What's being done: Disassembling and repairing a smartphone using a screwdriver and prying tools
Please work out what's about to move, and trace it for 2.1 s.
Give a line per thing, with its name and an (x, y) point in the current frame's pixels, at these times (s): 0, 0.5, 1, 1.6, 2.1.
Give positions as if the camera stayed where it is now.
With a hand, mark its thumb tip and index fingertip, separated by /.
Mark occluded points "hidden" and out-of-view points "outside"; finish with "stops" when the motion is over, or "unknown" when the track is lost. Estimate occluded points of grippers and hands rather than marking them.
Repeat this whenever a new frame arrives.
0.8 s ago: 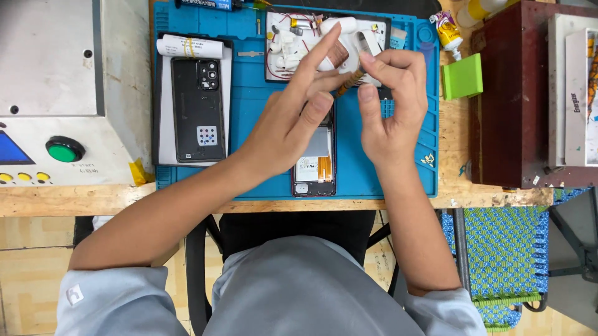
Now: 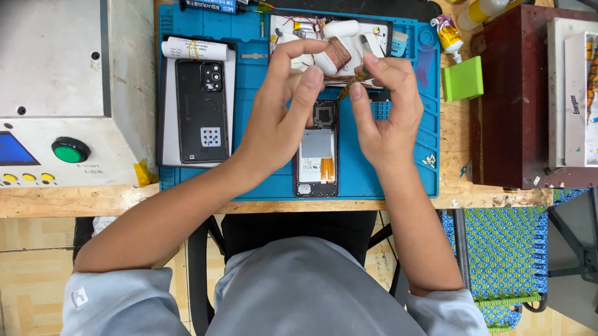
orange tape-wrapped precision screwdriver: (355, 80) (383, 70) (404, 66) (366, 146) (355, 155)
left hand: (320, 77)/(325, 45) (336, 111)/(327, 101) (199, 124)/(200, 113) (310, 107)/(282, 110) (318, 112)/(309, 109)
right hand: (357, 85)/(367, 59) (364, 79)/(420, 41) (394, 79)/(428, 26) (358, 145)/(368, 123) unknown

